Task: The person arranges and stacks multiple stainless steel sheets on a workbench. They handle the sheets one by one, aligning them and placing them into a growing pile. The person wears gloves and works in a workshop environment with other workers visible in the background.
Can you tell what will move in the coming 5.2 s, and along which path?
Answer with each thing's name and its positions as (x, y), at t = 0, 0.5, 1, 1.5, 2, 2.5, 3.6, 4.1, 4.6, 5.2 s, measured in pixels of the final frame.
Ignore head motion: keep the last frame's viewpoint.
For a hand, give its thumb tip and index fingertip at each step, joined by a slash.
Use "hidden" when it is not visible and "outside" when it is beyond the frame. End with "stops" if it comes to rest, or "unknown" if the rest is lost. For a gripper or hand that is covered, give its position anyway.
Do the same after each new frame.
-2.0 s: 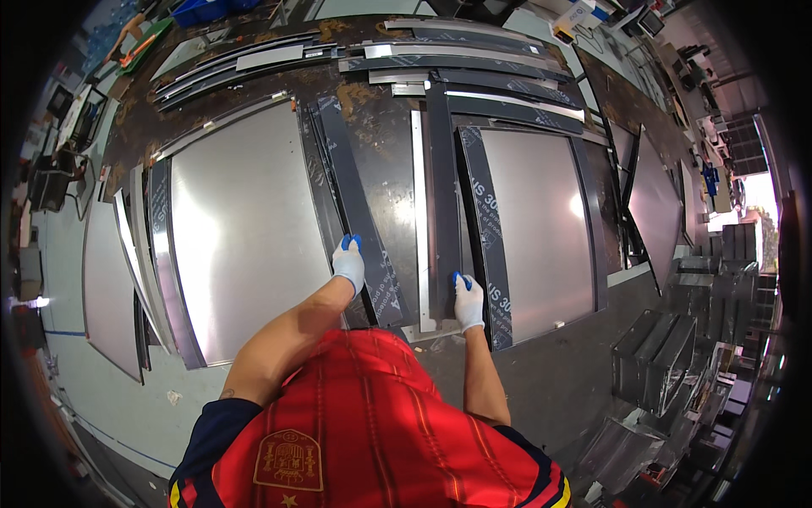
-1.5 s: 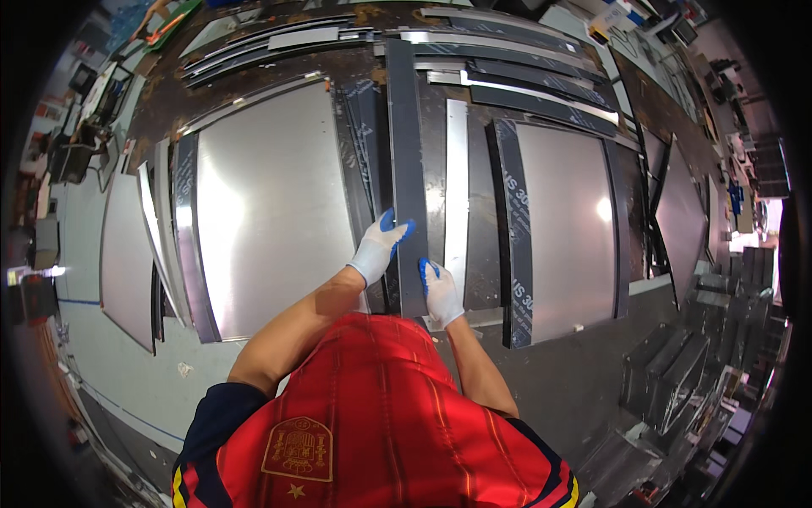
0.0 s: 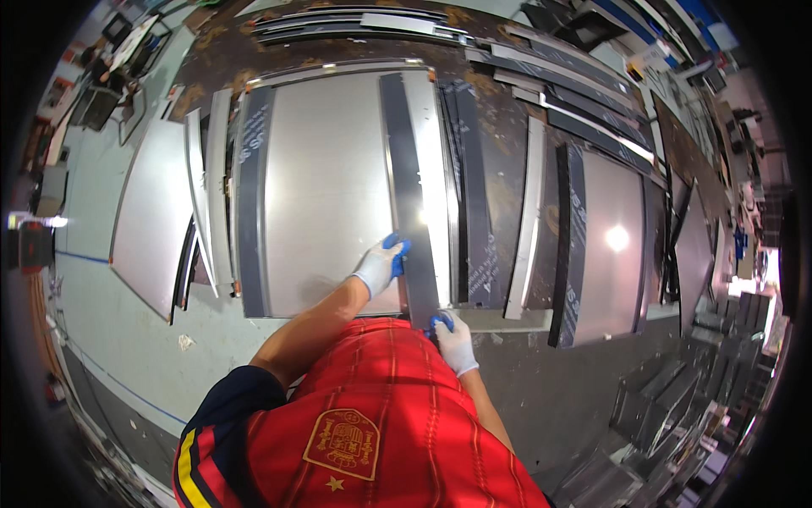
plain dark metal strip: (407, 190) (475, 182) (484, 178) (488, 194) (469, 135) stops
steel strip with SUS film on one side: (529, 216) (529, 216) (529, 216) (529, 216) (529, 209) (526, 211) (469, 159) stops
steel panel with dark film edges: (609, 245) (609, 245) (609, 245) (609, 245) (609, 245) (609, 245) (599, 254) (601, 268) (611, 265) (612, 265)
left hand: (404, 242)/(407, 232) (417, 247)/(423, 237) (375, 251)/(388, 250) (367, 248)/(380, 248) (367, 245)/(379, 247) (373, 244)/(386, 245) (545, 237)/(533, 228) (562, 276)/(550, 263) (526, 181)/(511, 157) (530, 193)/(513, 170)
right hand: (437, 321)/(434, 314) (489, 300)/(487, 293) (497, 274)/(495, 272) (501, 293)/(502, 293) (497, 304)/(527, 289) (509, 291)/(502, 292) (584, 323)/(567, 323) (596, 349)/(583, 344) (621, 294)/(630, 292) (566, 144)/(568, 120)

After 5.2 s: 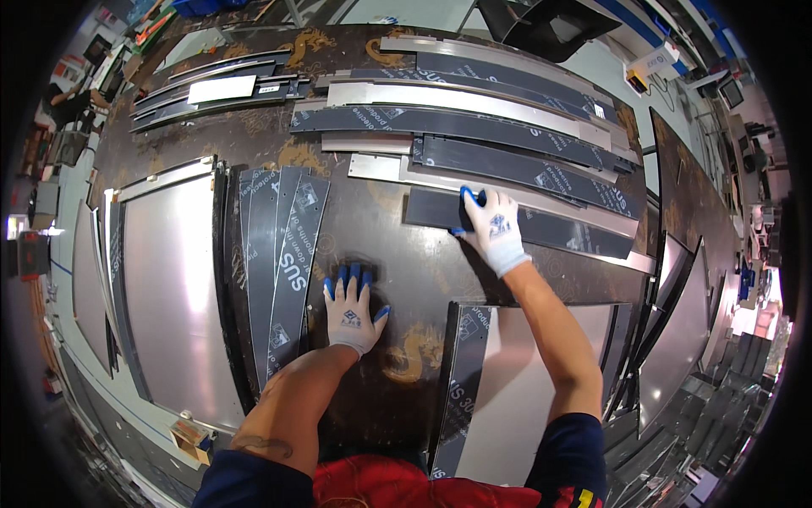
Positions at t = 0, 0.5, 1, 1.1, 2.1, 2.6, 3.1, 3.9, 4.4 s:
dark film-coated metal strip: (523, 225) (512, 258) stops
dark strip with SUS 304 print: (520, 170) (520, 170) (515, 171) (511, 171) (414, 277) (242, 347) (224, 343) (211, 344) (224, 321)
left hand: (384, 312)/(363, 278) (375, 313)/(357, 277) (377, 314)/(358, 279) (378, 314)/(359, 279) (391, 308)/(372, 275) (251, 362)/(268, 353) (225, 322)/(243, 313) (231, 367)/(221, 339) (254, 361)/(220, 328)
right hand: (458, 231)/(464, 191) (430, 273)/(432, 233) (497, 184)/(516, 147) (502, 188)/(515, 148) (384, 296)/(397, 243) (277, 408)/(286, 385) (246, 445)/(250, 438) (240, 450)/(246, 437) (260, 425)/(259, 422)

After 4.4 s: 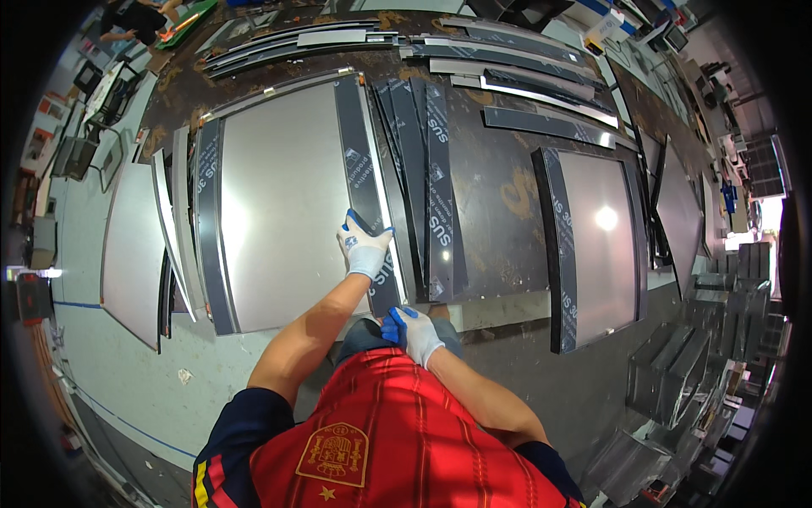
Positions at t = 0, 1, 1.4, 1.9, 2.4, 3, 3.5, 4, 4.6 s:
dark strip with SUS 304 print: (363, 190) (374, 191) (373, 191) (401, 202) (411, 206) (417, 212) (411, 207) (379, 179) (401, 193)
large shiny steel panel: (285, 203) (285, 203) (285, 203) (285, 203) (285, 203) (285, 203) (285, 203) (285, 203) (313, 220)
left hand: (389, 232)/(345, 212) (392, 224)/(350, 199) (383, 222)/(349, 196) (355, 281)/(395, 264) (351, 267)/(380, 267) (352, 271)/(384, 265) (350, 284)/(382, 262) (404, 260)/(403, 236) (243, 316)/(233, 323)
right hand: (395, 309)/(391, 311) (403, 305)/(394, 305) (381, 325)/(377, 327) (336, 301)/(330, 315) (326, 301)/(321, 311) (326, 304)/(321, 313) (333, 305)/(324, 310) (395, 293)/(392, 303) (462, 292)/(457, 296)

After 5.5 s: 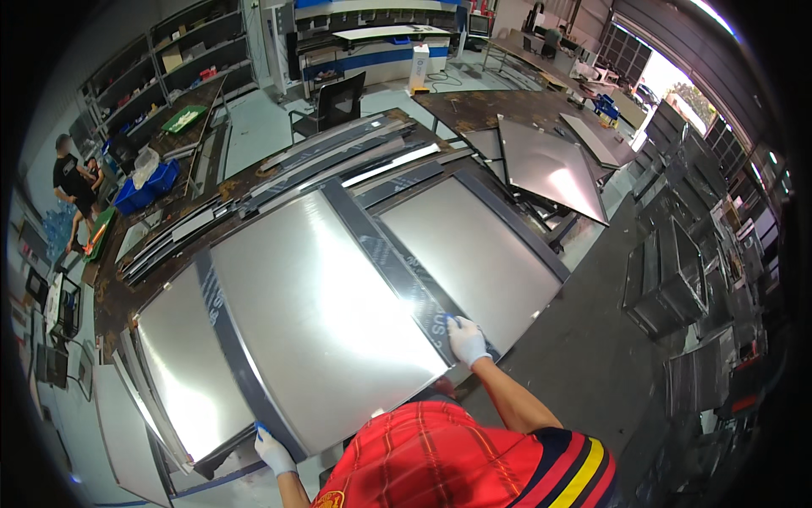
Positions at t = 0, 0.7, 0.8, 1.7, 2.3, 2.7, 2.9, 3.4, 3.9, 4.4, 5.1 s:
dark strip with SUS 304 print: (396, 264) (525, 223) (522, 219) (507, 212) stops
large shiny steel panel: (324, 311) (473, 266) (475, 262) (463, 258) (466, 248) stops
left hand: (257, 426)/(263, 423) (439, 352)/(433, 359) (451, 351)/(440, 358) (480, 364)/(465, 374) (385, 410)/(391, 408) (379, 463)/(378, 461) (373, 459)/(372, 455) (342, 461)/(349, 455) (304, 407)/(307, 402) (333, 440)/(337, 434) (338, 442)/(345, 437)
right hand: (448, 319)/(451, 323) (563, 259)/(565, 263) (558, 253)/(560, 255) (545, 269)/(557, 254) (426, 133)/(396, 75) (120, 138)/(121, 105) (249, 140)/(249, 101) (386, 241)/(394, 223) (352, 330)/(364, 299) (337, 365)/(345, 324) (338, 367)/(340, 337)

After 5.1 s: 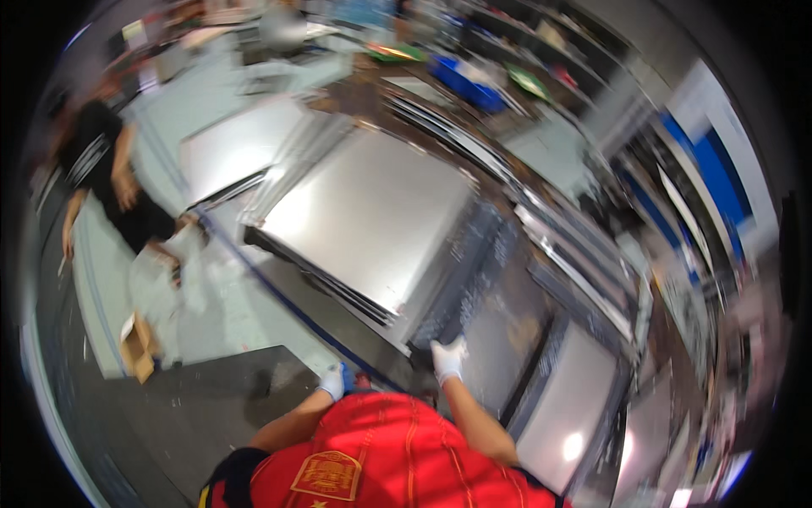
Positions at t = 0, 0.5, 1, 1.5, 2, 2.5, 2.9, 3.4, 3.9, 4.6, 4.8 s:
steel strip with SUS film on one side: (471, 298) (488, 292) (488, 295) (429, 242) (386, 224) (360, 208) (333, 191) (324, 183) (321, 176) stops
left hand: (338, 361)/(347, 366) (343, 357)/(347, 361) (421, 353)/(427, 353) (408, 334)/(409, 320) (345, 305)/(352, 301) (301, 283)/(311, 279) (277, 270)/(283, 266) (268, 260)/(275, 259) (264, 248)/(267, 249) (268, 259)/(267, 259) (264, 250)/(266, 250)
right hand: (432, 344)/(456, 333) (443, 355)/(468, 345) (454, 355)/(469, 340) (408, 323)/(426, 303) (394, 276)/(392, 270) (361, 253)/(360, 249) (339, 237)/(335, 233) (327, 225)/(325, 221) (326, 221)/(325, 219) (324, 223)/(325, 221) (320, 217)/(321, 215)

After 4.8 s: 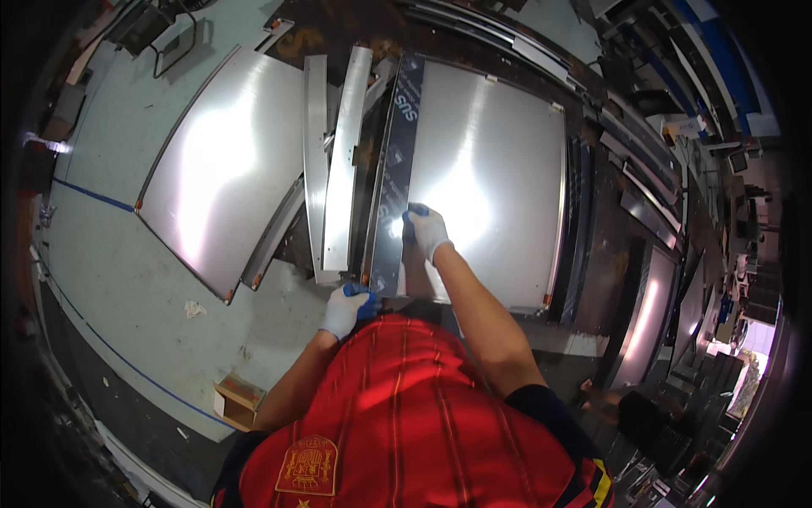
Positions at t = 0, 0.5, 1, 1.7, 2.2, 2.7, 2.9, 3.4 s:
plain dark metal strip: (581, 235) (581, 235) (581, 235) (581, 235) (581, 235) (581, 235) (585, 227) (601, 238)
steel strip with SUS film on one side: (396, 171) (390, 174) (389, 180) (405, 173) (589, 232) (608, 248) stops
left hand: (367, 295)/(368, 292) (351, 293)/(350, 290) (355, 292)/(357, 289) (367, 301)/(371, 298) (382, 279)/(385, 277) (364, 271)/(364, 268) stops
right hand: (408, 214)/(404, 208) (400, 210)/(402, 208) (400, 203)/(401, 204) (415, 204)/(413, 205) (585, 260)/(585, 264) (577, 273)/(586, 271) (559, 277)/(574, 276) (565, 283)/(586, 279)

